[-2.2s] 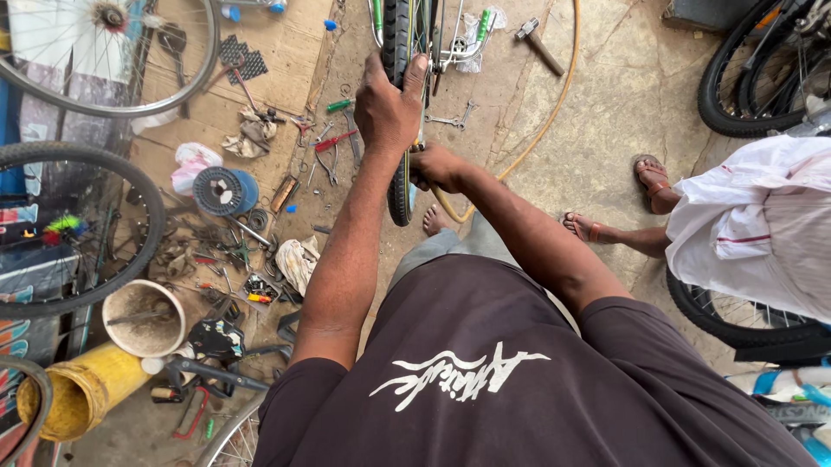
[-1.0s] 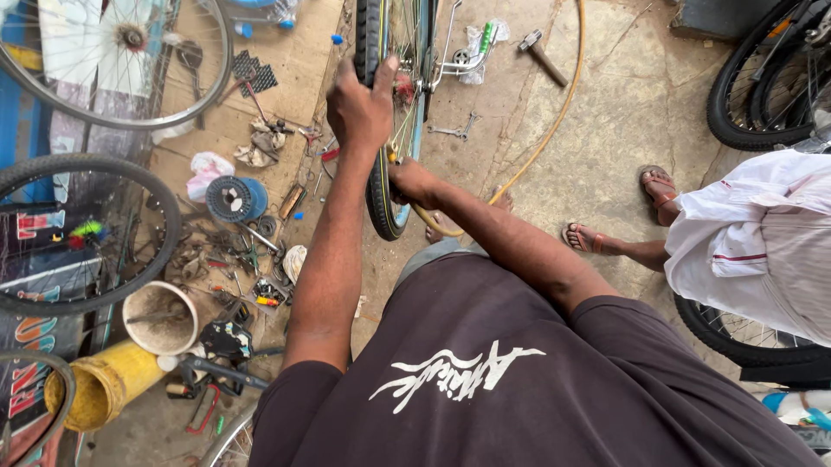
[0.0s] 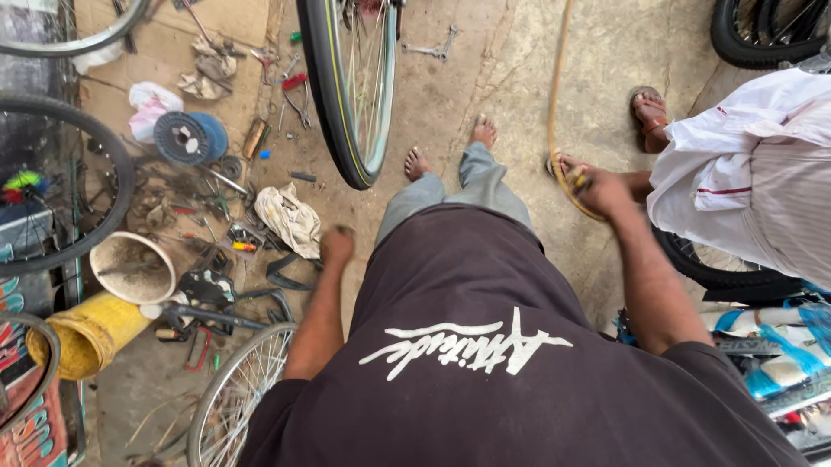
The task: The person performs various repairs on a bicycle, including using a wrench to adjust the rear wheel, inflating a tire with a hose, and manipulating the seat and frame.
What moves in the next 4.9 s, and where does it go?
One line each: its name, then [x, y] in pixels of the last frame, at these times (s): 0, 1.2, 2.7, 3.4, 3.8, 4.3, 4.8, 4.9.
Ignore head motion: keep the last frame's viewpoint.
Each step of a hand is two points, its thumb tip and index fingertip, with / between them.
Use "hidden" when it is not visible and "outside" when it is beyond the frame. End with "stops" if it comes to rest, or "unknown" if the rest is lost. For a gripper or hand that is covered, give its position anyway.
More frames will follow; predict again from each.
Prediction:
green bicycle: [357, 58] [369, 16] outside outside outside outside outside outside
yellow air hose: [554, 104] outside stops
left hand: [350, 221]/[345, 223] [357, 31]/[316, 47] outside/[306, 5] outside/[307, 10] outside outside outside outside
right hand: [572, 192]/[582, 191] [512, 18]/[512, 8] outside outside outside outside outside outside

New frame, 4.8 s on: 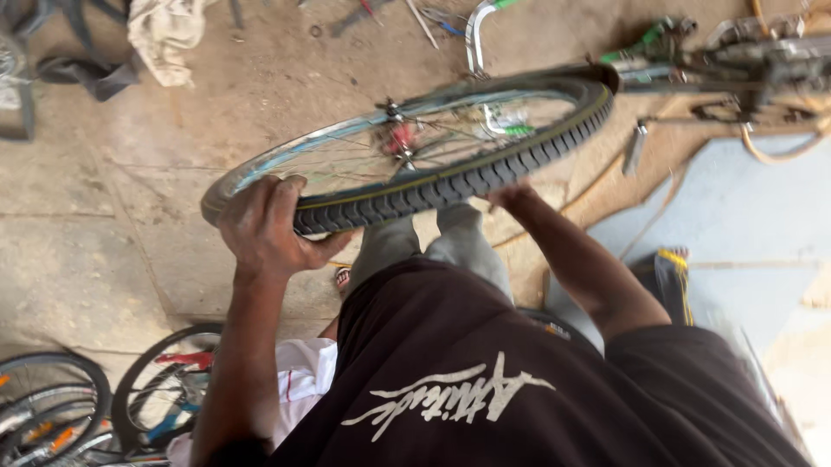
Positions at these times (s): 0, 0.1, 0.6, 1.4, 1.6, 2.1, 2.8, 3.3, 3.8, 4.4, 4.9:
green bicycle: [545, 104] [548, 101] [519, 172] [530, 159] [536, 144] [566, 151] [545, 241] [368, 233] [334, 156] [341, 147] [349, 149]
silver ring wrench: [447, 165] [447, 165] [447, 165] [457, 162] [455, 163] [452, 164] [403, 324] [311, 77] [372, 106] [375, 101] [382, 107]
left hand: [357, 221]/[304, 184] [353, 220]/[300, 182] [395, 208]/[335, 161] [373, 215]/[318, 162] [375, 215]/[317, 177] [386, 209]/[335, 176] [458, 334]/[442, 301] [286, 110]/[300, 89] [366, 115]/[372, 102] [355, 111]/[363, 103] [359, 115]/[364, 108]
right hand: [462, 171]/[465, 156] [462, 169]/[467, 157] [462, 170]/[481, 162] [470, 165]/[480, 157] [465, 161]/[468, 148] [471, 165]/[477, 161] [439, 319]/[430, 298] [276, 271]/[275, 265] [297, 184]/[301, 186] [257, 184]/[261, 180] [274, 186]/[278, 186]

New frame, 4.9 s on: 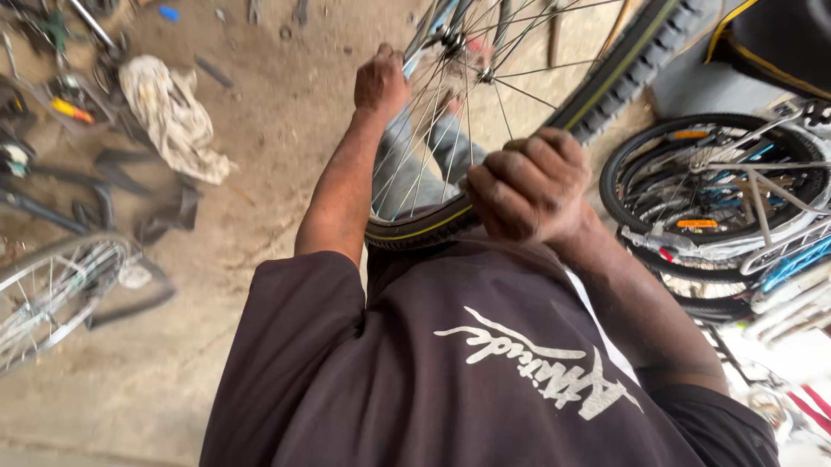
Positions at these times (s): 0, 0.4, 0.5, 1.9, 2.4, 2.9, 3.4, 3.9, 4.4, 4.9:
green bicycle: [519, 84] [531, 120] [531, 120] [531, 120] outside outside outside outside outside outside
silver ring wrench: [415, 49] [338, 40] [313, 49] outside outside outside outside outside outside outside
left hand: [401, 75]/[400, 65] [355, 67]/[359, 65] [338, 78]/[341, 72] outside outside outside outside outside outside outside
right hand: [469, 173]/[480, 169] [489, 323]/[485, 307] [505, 337]/[503, 320] outside outside outside outside outside outside outside

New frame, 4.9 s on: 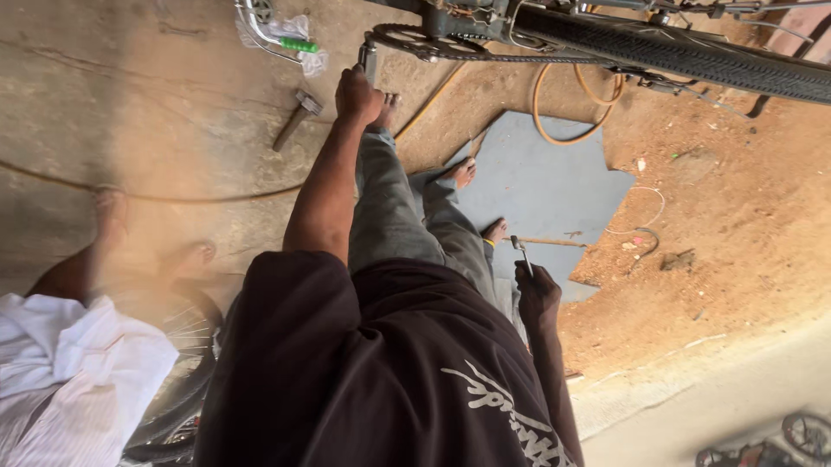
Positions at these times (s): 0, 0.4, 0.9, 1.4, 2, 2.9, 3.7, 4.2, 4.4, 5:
green bicycle: [493, 23] [518, 40] [571, 54] [657, 123] [553, 47] [619, 82] [596, 112] [639, 163] [650, 159] [570, 96]
silver ring wrench: [525, 259] [522, 279] [556, 286] [573, 278] [552, 282] [536, 302] [556, 287] [567, 265] [558, 267] [557, 263]
left hand: [374, 90]/[361, 74] [477, 120]/[463, 102] [507, 121]/[498, 121] [407, 153]/[391, 150] [330, 104]/[299, 86] [497, 128]/[481, 108] [498, 161]/[488, 158] [426, 177]/[405, 169] [424, 173]/[404, 168] [371, 158]/[349, 153]
right hand: [519, 272]/[518, 265] [519, 287]/[517, 281] [550, 296]/[548, 290] [572, 289]/[572, 281] [554, 295]/[552, 287] [537, 314]/[537, 306] [560, 299]/[559, 289] [568, 275]/[568, 266] stops

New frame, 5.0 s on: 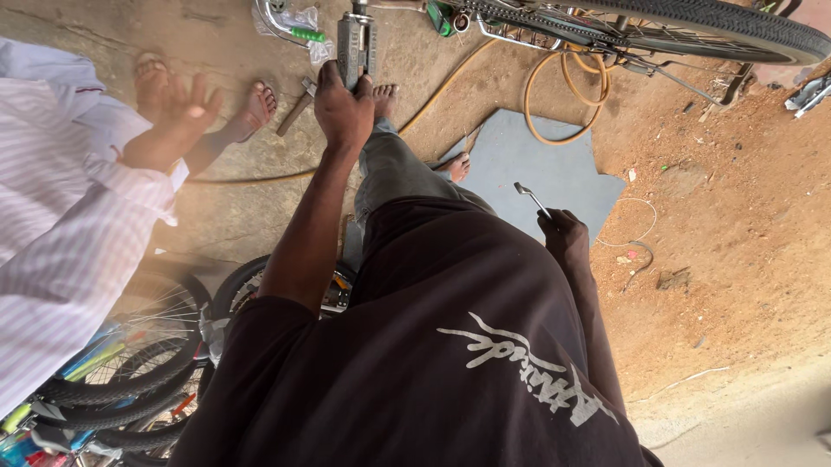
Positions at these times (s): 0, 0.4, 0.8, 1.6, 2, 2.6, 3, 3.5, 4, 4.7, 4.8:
green bicycle: [545, 19] [552, 19] [578, 34] outside outside outside outside outside outside [401, 19] [397, 27]
silver ring wrench: [538, 204] [542, 193] [562, 204] [598, 137] [589, 112] outside outside outside outside [605, 44] [595, 33]
left hand: [364, 79]/[344, 71] [361, 77]/[335, 65] [355, 73]/[325, 55] [344, 64]/[320, 50] [334, 66]/[309, 55] [337, 67]/[312, 56] [335, 67]/[311, 57] [319, 63]/[300, 55] [323, 63]/[301, 59] outside/[312, 18] outside/[330, 9]
right hand: [543, 218]/[542, 211] [547, 208]/[547, 201] [569, 218]/[566, 212] [593, 155]/[592, 149] [592, 121]/[590, 112] outside outside outside outside [620, 50]/[616, 48] [594, 39]/[588, 49]

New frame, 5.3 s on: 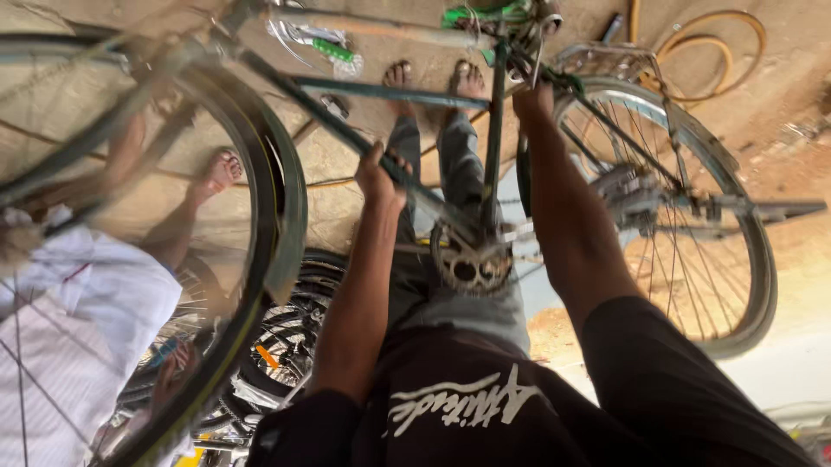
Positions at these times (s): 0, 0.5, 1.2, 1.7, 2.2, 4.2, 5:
green bicycle: [428, 169] [389, 160] [438, 88] [452, 111] [460, 196] [484, 432] [475, 359]
silver ring wrench: hidden hidden hidden hidden hidden outside [727, 369]
left hand: [377, 142]/[386, 152] [348, 169]/[349, 171] [375, 138]/[370, 140] [373, 42]/[367, 39] [272, 155]/[259, 148] [218, 321]/[226, 326] [236, 357]/[195, 347]
right hand: [484, 82]/[485, 84] [456, 140]/[456, 151] [570, 132]/[591, 131] [558, 121]/[559, 100] [548, 180]/[559, 160] outside [674, 351]/[688, 335]

